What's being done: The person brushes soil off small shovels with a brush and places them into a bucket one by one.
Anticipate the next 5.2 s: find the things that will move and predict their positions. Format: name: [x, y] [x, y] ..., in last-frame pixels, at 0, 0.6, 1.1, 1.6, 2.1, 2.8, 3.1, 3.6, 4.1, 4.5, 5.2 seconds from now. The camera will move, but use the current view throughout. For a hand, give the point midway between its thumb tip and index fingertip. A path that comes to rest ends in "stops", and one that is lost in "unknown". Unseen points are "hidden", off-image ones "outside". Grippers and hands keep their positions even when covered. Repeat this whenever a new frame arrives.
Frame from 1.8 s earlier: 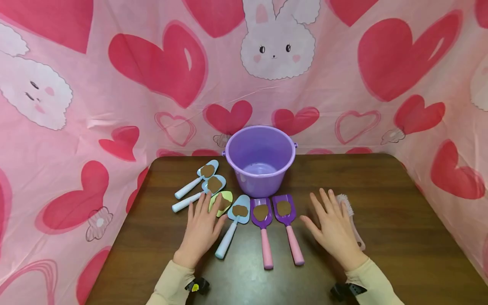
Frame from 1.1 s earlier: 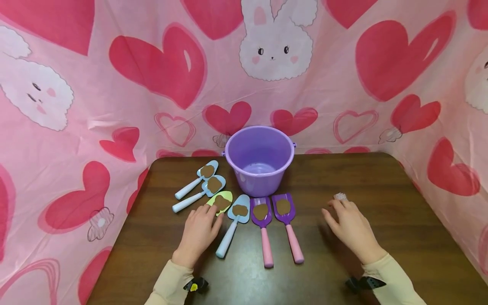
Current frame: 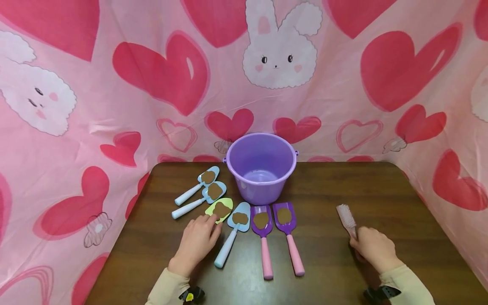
pink scrub brush: [351, 226] [348, 229] [350, 223] [343, 225] [334, 229] [335, 234] [337, 237] [338, 242] [329, 240] [312, 241] [312, 239]
purple shovel with pink handle: [289, 235] [289, 235] [289, 235] [289, 235] [288, 235] [286, 232] [281, 230] [277, 225] [278, 224] [282, 222] [285, 222]
left hand: [219, 226] [215, 228] [226, 226] [289, 246] [308, 258] [308, 258] [292, 253] [273, 237] [270, 234] [274, 231] [276, 233]
right hand: [360, 246] [358, 239] [356, 230] [353, 228] [351, 231] [349, 233] [349, 234] [347, 237] [338, 236] [321, 235] [317, 234]

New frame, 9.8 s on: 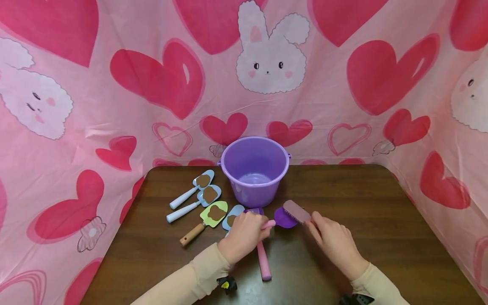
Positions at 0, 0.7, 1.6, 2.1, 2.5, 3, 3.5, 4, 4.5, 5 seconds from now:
pink scrub brush: [304, 217] [306, 218] [317, 211] [316, 223] [308, 227] [307, 229] [312, 227] [308, 227] [314, 224] [312, 227]
purple shovel with pink handle: [275, 222] [276, 223] [275, 221] [277, 218] [281, 216] [280, 219] [280, 219] [283, 217] stops
right hand: [312, 229] [315, 230] [329, 222] [322, 233] [312, 237] [309, 239] [314, 236] [309, 237] [316, 234] [313, 236]

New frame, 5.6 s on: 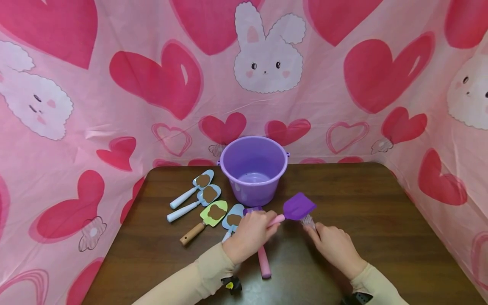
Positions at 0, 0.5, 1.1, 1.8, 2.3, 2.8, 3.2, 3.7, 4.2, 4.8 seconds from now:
pink scrub brush: [310, 225] [318, 220] [314, 223] [311, 224] [322, 212] [323, 217] [321, 221] [324, 225] [322, 226] [324, 230]
purple shovel with pink handle: [284, 216] [282, 218] [284, 217] [282, 217] [278, 217] [269, 191] [249, 160] [252, 172] [250, 171] hidden
left hand: [277, 228] [275, 228] [275, 228] [273, 228] [269, 228] [257, 204] [239, 173] [252, 165] [251, 167] [249, 168]
right hand: [314, 236] [321, 232] [317, 232] [313, 233] [326, 227] [328, 231] [332, 233] [334, 235] [333, 236] [335, 241]

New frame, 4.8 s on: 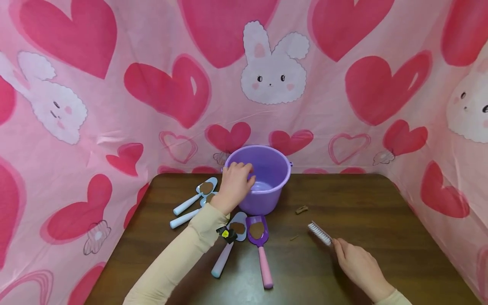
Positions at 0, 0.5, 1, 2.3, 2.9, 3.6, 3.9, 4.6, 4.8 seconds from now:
pink scrub brush: [326, 239] [323, 235] [320, 235] [316, 235] [315, 235] [298, 229] [301, 227] stops
purple shovel with pink handle: [260, 247] [260, 247] [260, 247] [259, 240] [256, 234] [273, 223] [276, 223] [273, 218] [272, 218]
left hand: [253, 175] [252, 181] [266, 230] [257, 255] [251, 246] [266, 234] stops
right hand: [337, 250] [336, 247] [333, 247] [328, 245] [326, 245] [304, 238] [306, 235] stops

